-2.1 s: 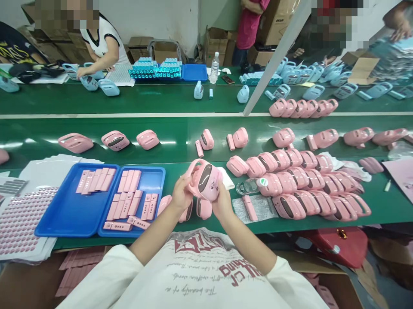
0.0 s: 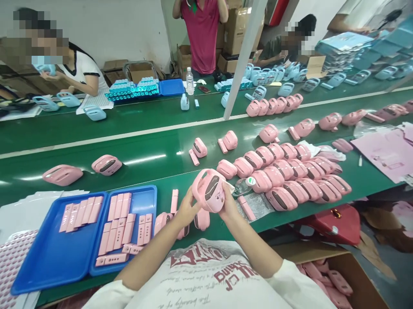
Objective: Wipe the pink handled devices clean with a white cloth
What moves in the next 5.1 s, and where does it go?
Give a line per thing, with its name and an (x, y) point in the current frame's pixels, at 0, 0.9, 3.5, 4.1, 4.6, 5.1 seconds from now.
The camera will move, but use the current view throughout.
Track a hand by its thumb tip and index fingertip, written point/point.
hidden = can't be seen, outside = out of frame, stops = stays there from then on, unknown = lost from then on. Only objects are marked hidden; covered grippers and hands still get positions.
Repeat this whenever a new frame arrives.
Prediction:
white cloth: (230, 187) (199, 209) (189, 203) (220, 190) stops
pink handled device: (210, 191) (190, 191) (188, 188) (176, 173) (171, 161) (175, 160)
left hand: (200, 194)/(203, 182) (171, 195)/(181, 186) unknown
right hand: (222, 182)/(214, 181) (201, 221)/(193, 212) (190, 227)/(177, 213) (223, 184)/(220, 183) (226, 189)/(226, 188) (222, 190)/(224, 186)

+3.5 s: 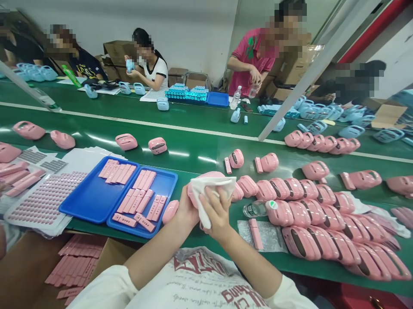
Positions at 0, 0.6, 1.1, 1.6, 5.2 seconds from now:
white cloth: (210, 194) (235, 201) (239, 205) (235, 205) (211, 192)
pink handled device: (208, 185) (197, 166) (192, 156) (201, 158) (201, 158)
right hand: (204, 214)/(199, 197) (241, 195)/(236, 195) (241, 202)/(240, 203) (237, 201)/(239, 200) (209, 212)/(209, 193)

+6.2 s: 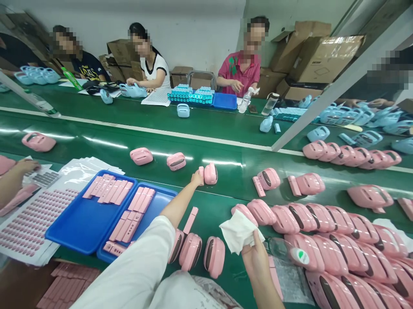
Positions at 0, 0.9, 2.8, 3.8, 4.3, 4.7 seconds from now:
white cloth: (239, 231) (257, 250) outside (294, 254) (242, 275) (272, 263)
pink handled device: (176, 160) (209, 200) (218, 204) (238, 276) outside outside
pink stick-shaped part: (212, 197) (215, 178) stops
clear plastic bottle: (287, 251) (287, 251) (329, 295) (326, 291) stops
right hand: (253, 227)/(248, 221) (267, 243)/(263, 235) outside (310, 259)/(289, 244) outside/(238, 266) (263, 275)/(238, 242)

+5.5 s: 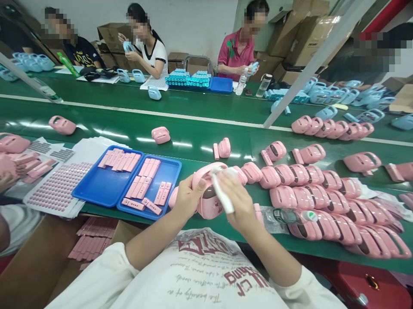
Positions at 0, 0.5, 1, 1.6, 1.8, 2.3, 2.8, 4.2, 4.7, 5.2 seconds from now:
white cloth: (223, 191) (209, 189) (226, 172) (234, 182) (212, 199) (240, 179) (222, 182) (245, 212) (250, 209) (237, 200)
pink handled device: (210, 191) (197, 184) (202, 188) (210, 190) (204, 180) (208, 182) (202, 181) (197, 133) (199, 138) (199, 138)
left hand: (205, 178)/(211, 175) (196, 174)/(201, 174) (193, 173)/(203, 168) (200, 181)/(211, 171) unknown
right hand: (220, 201)/(212, 181) (211, 200)/(208, 177) (220, 188)/(217, 167) (230, 187)/(220, 180) (211, 209)/(200, 191) (227, 193)/(229, 175) (213, 198)/(220, 179) (248, 203)/(249, 205) (249, 201)/(250, 201) (239, 194)/(235, 195)

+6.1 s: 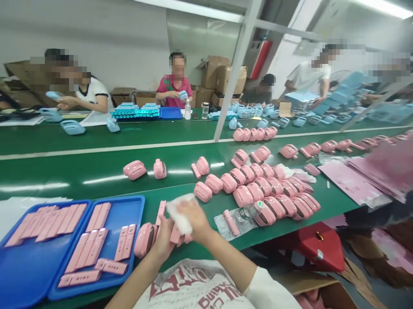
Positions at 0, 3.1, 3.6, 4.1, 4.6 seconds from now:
white cloth: (179, 212) hidden (276, 216) (295, 217) (250, 199)
pink handled device: (134, 170) (148, 174) (177, 205) (180, 205) (182, 199)
pink stick-shaped part: (176, 233) (163, 172) stops
clear plastic bottle: (250, 211) hidden (296, 214) (269, 213) (243, 208)
left hand: (164, 208)/(185, 214) (142, 177)/(144, 177) (177, 197)/(180, 195) (179, 208)/(180, 193) (184, 210)/(185, 208)

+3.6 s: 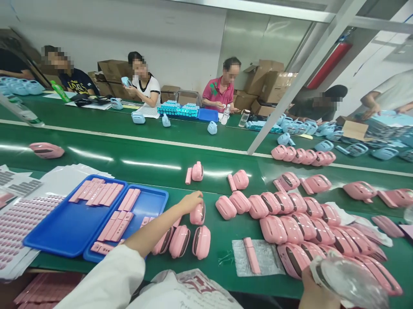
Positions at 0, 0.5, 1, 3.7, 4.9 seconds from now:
white cloth: (318, 271) (352, 288) (283, 236) (200, 252) (198, 221)
pink handled device: (197, 212) (200, 212) (202, 207) (196, 223) (187, 233)
clear plastic bottle: (352, 282) (306, 261) (271, 241) (273, 246) (273, 246)
left hand: (198, 202)/(201, 201) (197, 214)/(201, 198) (202, 218)/(203, 215) (190, 205)/(194, 208) (188, 219)/(190, 212)
right hand: (334, 265)/(319, 254) (352, 280)/(344, 263) (289, 238)/(286, 234) (199, 266)/(188, 262) (196, 240)/(191, 218)

